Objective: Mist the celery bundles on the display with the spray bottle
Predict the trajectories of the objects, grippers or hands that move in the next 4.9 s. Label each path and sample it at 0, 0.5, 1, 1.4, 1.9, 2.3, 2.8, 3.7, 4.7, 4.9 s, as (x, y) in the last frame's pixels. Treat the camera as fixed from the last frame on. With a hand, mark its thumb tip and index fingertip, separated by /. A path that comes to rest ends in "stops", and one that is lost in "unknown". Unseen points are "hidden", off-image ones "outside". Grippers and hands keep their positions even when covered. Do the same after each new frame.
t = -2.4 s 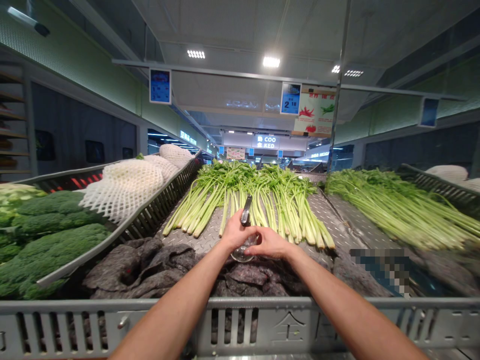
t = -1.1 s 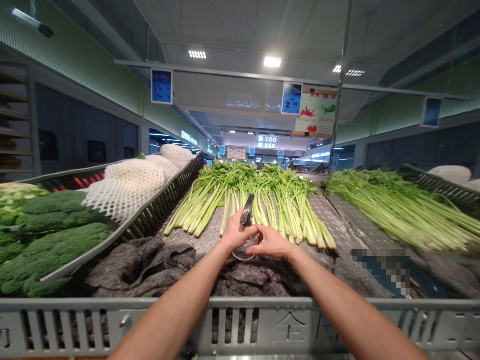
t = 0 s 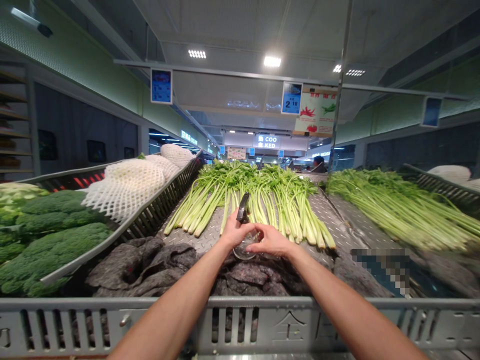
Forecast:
clear spray bottle with black trigger head: (244, 234) (245, 233) (244, 233) (245, 233) (245, 233) (244, 233) (247, 230) (279, 235) (319, 246) (318, 245)
left hand: (254, 224)/(250, 215) (254, 224)/(251, 214) (254, 224)/(250, 214) (255, 225)/(251, 214) (255, 224)/(250, 215) (254, 224)/(251, 216) (258, 219)/(250, 212) (263, 229)/(251, 211) (258, 235)/(250, 218) (259, 234)/(251, 216)
right hand: (247, 251)/(246, 231) (247, 251)/(247, 232) (247, 251)/(247, 231) (247, 251)/(247, 232) (247, 251)/(246, 231) (247, 251)/(247, 232) (248, 242)/(249, 216) (274, 222)/(276, 215) (319, 225)/(317, 220) (320, 224)/(318, 217)

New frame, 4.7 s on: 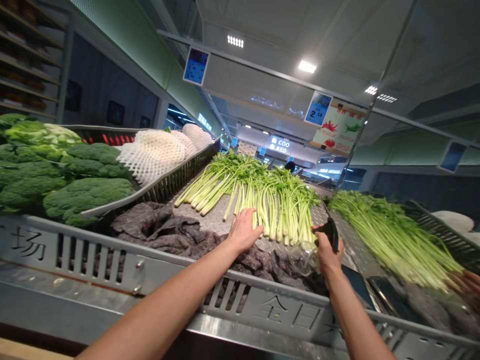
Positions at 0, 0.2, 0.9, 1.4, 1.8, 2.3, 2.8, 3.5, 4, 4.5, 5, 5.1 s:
clear spray bottle with black trigger head: (312, 251) (312, 250) (308, 247) (297, 228) (288, 233) (283, 233) (282, 236) (251, 229) (230, 233) (229, 236) (249, 217) (251, 216)
left hand: (261, 226)/(256, 211) (261, 225)/(258, 209) (255, 213)/(249, 202) (255, 214)/(250, 203) (254, 213)/(249, 202) (253, 213)/(248, 202) (245, 210)/(241, 198) (212, 198)/(208, 190) (207, 194)/(202, 186) (207, 194)/(202, 186) (212, 197)/(207, 187) (213, 197)/(209, 187)
right hand: (317, 232)/(316, 228) (319, 231)/(318, 225) (313, 229)/(312, 222) (298, 214)/(298, 209) (293, 215)/(291, 210) (286, 217)/(283, 211) (284, 216)/(282, 212) (255, 209)/(252, 205) (234, 209)/(230, 205) (234, 214)/(230, 206) (254, 201)/(256, 193) (256, 199)/(257, 192)

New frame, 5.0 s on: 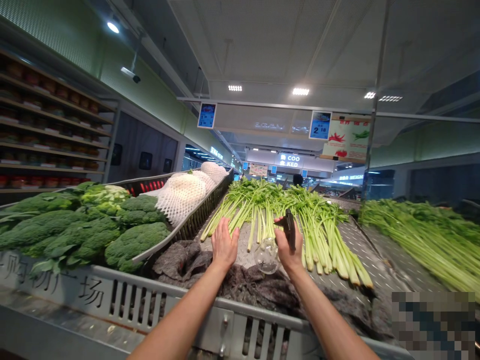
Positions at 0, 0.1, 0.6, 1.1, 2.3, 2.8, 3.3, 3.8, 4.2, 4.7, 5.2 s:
clear spray bottle with black trigger head: (275, 246) (276, 245) (291, 245) (298, 251) (321, 273) (339, 282) (332, 269) (348, 278) (348, 280) stops
left hand: (235, 228)/(230, 219) (236, 229)/(231, 219) (242, 232)/(237, 221) (255, 232)/(250, 219) (282, 234)/(274, 221) (289, 248)/(283, 232) (282, 243)/(274, 229) (295, 254)/(288, 236) (289, 249)/(282, 234) (286, 249)/(279, 234) (285, 248)/(278, 234)
right hand: (277, 229)/(277, 220) (279, 227)/(278, 219) (292, 225)/(291, 218) (297, 232)/(295, 227) (317, 241)/(313, 238) (344, 257)/(341, 252) (331, 246)/(328, 242) (350, 255)/(349, 250) (350, 256)/(349, 249) (346, 256)/(345, 252) (346, 257)/(345, 251)

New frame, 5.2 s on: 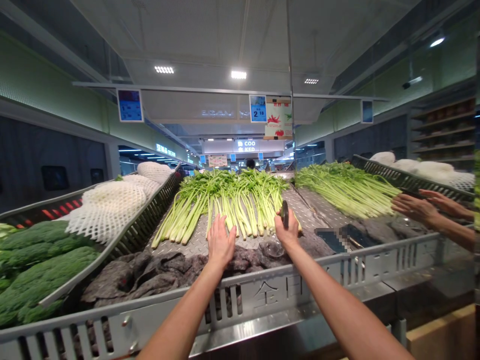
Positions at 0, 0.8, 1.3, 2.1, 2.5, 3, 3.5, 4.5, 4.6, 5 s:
clear spray bottle with black trigger head: (280, 235) (267, 237) (251, 241) (242, 242) (242, 243) (235, 241) (225, 226) (198, 249) (200, 237) (209, 234)
right hand: (278, 217)/(279, 213) (263, 219)/(262, 216) (249, 219)/(248, 218) (239, 224)/(238, 218) (238, 225)/(237, 222) (231, 220)/(230, 219) (221, 208)/(222, 206) (193, 226)/(192, 223) (196, 217)/(196, 211) (204, 210)/(205, 210)

